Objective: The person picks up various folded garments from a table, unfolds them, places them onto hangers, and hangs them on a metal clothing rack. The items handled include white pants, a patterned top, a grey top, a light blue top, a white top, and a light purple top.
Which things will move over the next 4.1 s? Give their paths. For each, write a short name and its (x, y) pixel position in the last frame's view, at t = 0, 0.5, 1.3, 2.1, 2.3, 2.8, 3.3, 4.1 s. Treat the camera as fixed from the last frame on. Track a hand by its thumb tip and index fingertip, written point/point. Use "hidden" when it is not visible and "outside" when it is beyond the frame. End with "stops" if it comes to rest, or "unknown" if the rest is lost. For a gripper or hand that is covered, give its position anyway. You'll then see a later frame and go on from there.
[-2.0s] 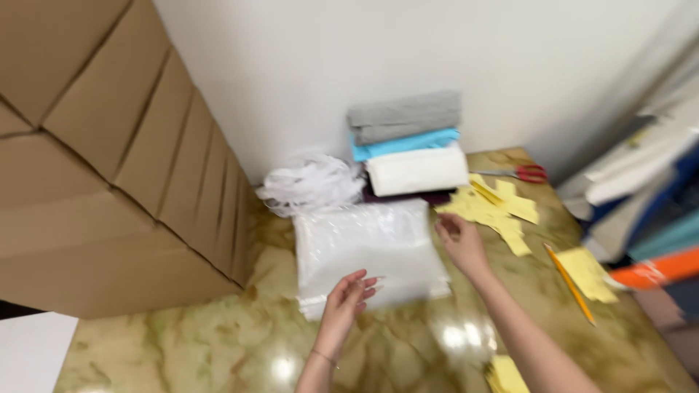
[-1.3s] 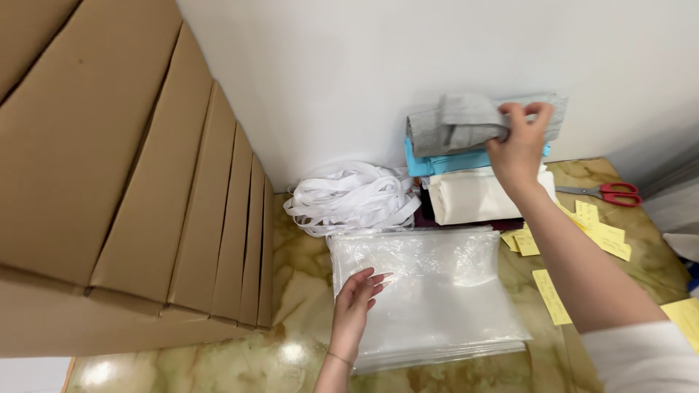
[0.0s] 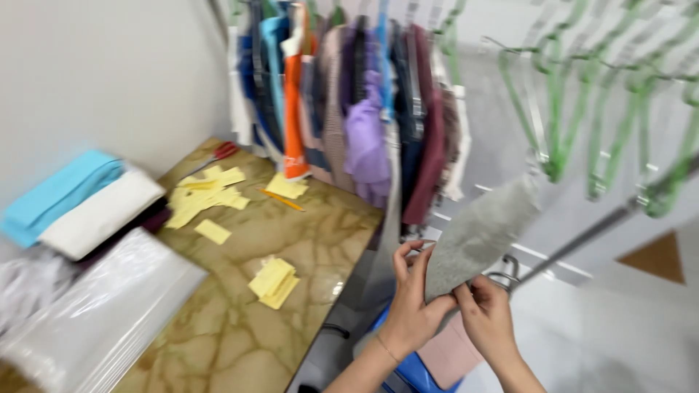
grey top: (478, 238) (529, 238) (482, 262) (592, 263) (585, 275) (515, 276) (563, 290) outside
left hand: (451, 299)/(441, 252) (537, 290)/(581, 267) (530, 212)/(516, 223) (480, 130)/(481, 145) (537, 174)/(529, 140) (493, 362)/(492, 356) (453, 348)/(442, 342) (467, 289)/(467, 287)
right hand: (457, 282)/(461, 299) (518, 290)/(516, 290) (534, 306)/(539, 297) outside outside (603, 238)/(590, 237) outside/(690, 257) outside

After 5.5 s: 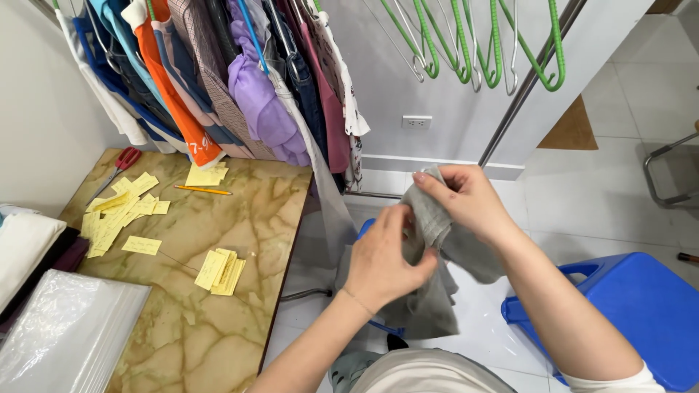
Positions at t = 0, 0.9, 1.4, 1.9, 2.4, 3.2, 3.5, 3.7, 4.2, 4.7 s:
grey top: (426, 257) (399, 268) (382, 246) (365, 195) (317, 186) (360, 218) (359, 220) (360, 178) (389, 217) (385, 211)
green plastic hanger: (413, 38) (413, 38) (413, 38) (413, 38) outside (497, 209) (470, 203) (447, 181) (526, 201) (522, 131)
left hand: (432, 255)/(414, 219) (379, 204)/(368, 197) (379, 164)/(377, 167) (319, 122)/(331, 100) (321, 115)/(329, 99) (359, 137)/(372, 115) (372, 143)/(378, 116) (403, 171)/(415, 141) (407, 144)/(382, 141) (380, 107)/(355, 98)
right hand: (418, 180)/(422, 195) (442, 205)/(433, 209) (439, 187)/(432, 164) (437, 75)/(441, 62) (434, 11)/(445, 12) (541, 275)/(533, 273) (509, 266)/(497, 257) (464, 228)/(456, 230) (613, 239)/(566, 248) (458, 248)/(476, 231)

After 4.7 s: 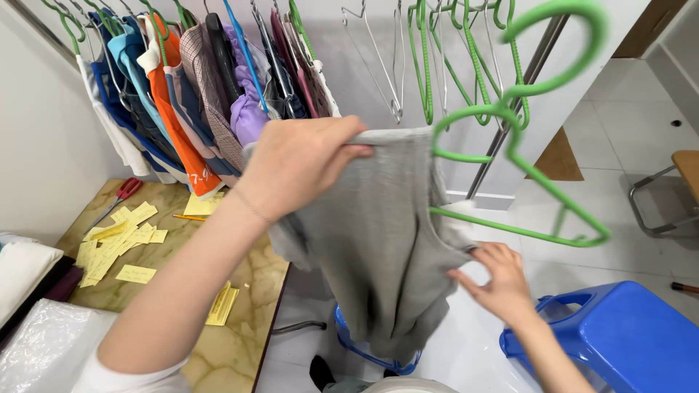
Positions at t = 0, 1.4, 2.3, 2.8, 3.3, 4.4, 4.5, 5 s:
grey top: (377, 240) (461, 243) (329, 85) (326, 95) (360, 113) stops
green plastic hanger: (491, 169) (569, 172) (352, 22) (344, 30) stops
left hand: (370, 149)/(348, 141) (399, 208)/(385, 201) (354, 102)/(350, 113) (367, 183)/(350, 171) (261, 276)/(262, 267) outside outside outside
right hand: (449, 277)/(466, 260) (603, 237)/(595, 232) (369, 79)/(363, 62) (372, 158)/(373, 147) (354, 250)/(351, 244) (33, 226)/(63, 213) (13, 225)/(50, 219) outside

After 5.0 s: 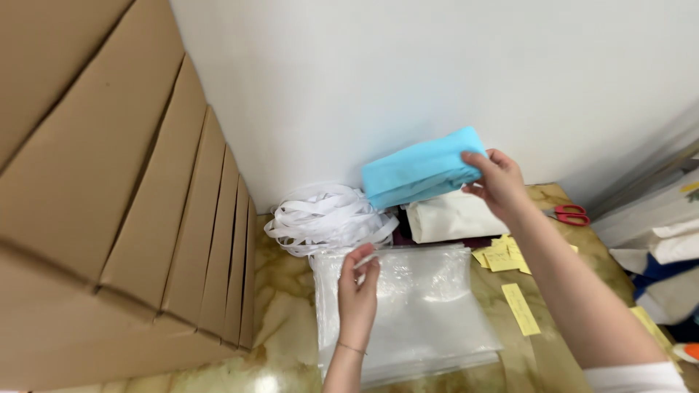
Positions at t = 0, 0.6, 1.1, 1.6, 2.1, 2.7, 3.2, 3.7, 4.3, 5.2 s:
left hand: (376, 263)/(373, 249) outside outside unknown
right hand: (465, 155)/(482, 163) outside outside unknown

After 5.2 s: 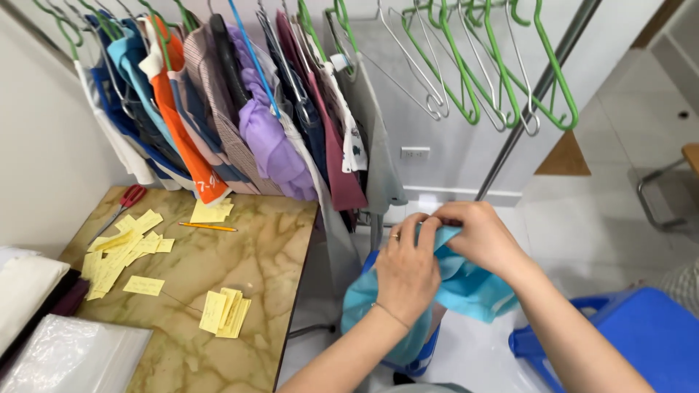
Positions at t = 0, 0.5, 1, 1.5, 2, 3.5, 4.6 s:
light blue polo shirt: (437, 289) (388, 255) (338, 254) (356, 240) (378, 224) (391, 267) (421, 245)
green plastic hanger: (446, 60) (446, 60) (439, 42) (468, 76) hidden (488, 220) (441, 169)
left hand: (427, 252)/(434, 220) (339, 218)/(344, 222) (329, 198)/(340, 199) (346, 196)/(358, 188) (366, 192)/(363, 171) (364, 219)/(334, 217) (344, 190)/(347, 178)
right hand: (443, 233)/(435, 230) (474, 215)/(465, 202) (447, 71)/(458, 55) (490, 115)/(490, 114) unknown

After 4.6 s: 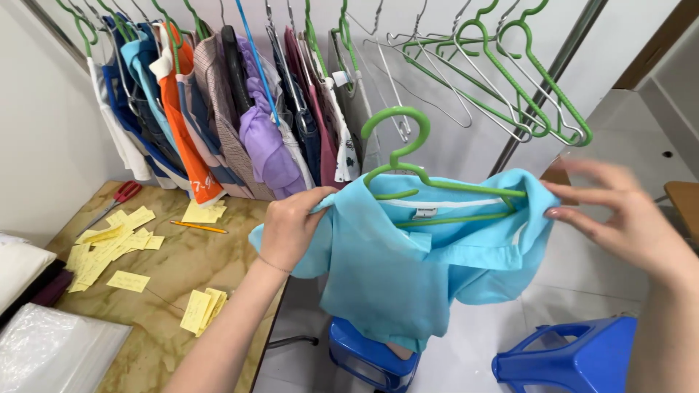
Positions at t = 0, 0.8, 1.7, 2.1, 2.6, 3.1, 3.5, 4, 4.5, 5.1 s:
light blue polo shirt: (399, 262) (512, 257) (466, 212) (403, 185) (371, 125) (384, 153) (393, 156) (393, 156) hidden hidden
green plastic hanger: (421, 191) (633, 161) (599, 216) (408, 109) (366, 35) (366, 34) (366, 34) hidden hidden hidden
left hand: (331, 204)/(335, 193) (387, 150)/(383, 145) (429, 176)/(413, 166) (411, 183)/(406, 182) (390, 168)/(391, 152) (414, 236)/(422, 236) (356, 263)/(356, 252) (152, 366)/(149, 356) outside outside
right hand: (552, 216)/(544, 188) (698, 206)/(685, 196) (606, 279)/(609, 268) (428, 178)/(435, 182) (375, 86)/(388, 90) (407, 192)/(410, 194) (388, 245)/(400, 230) (226, 285)/(224, 281) (65, 319)/(79, 319) (15, 281)/(56, 288)

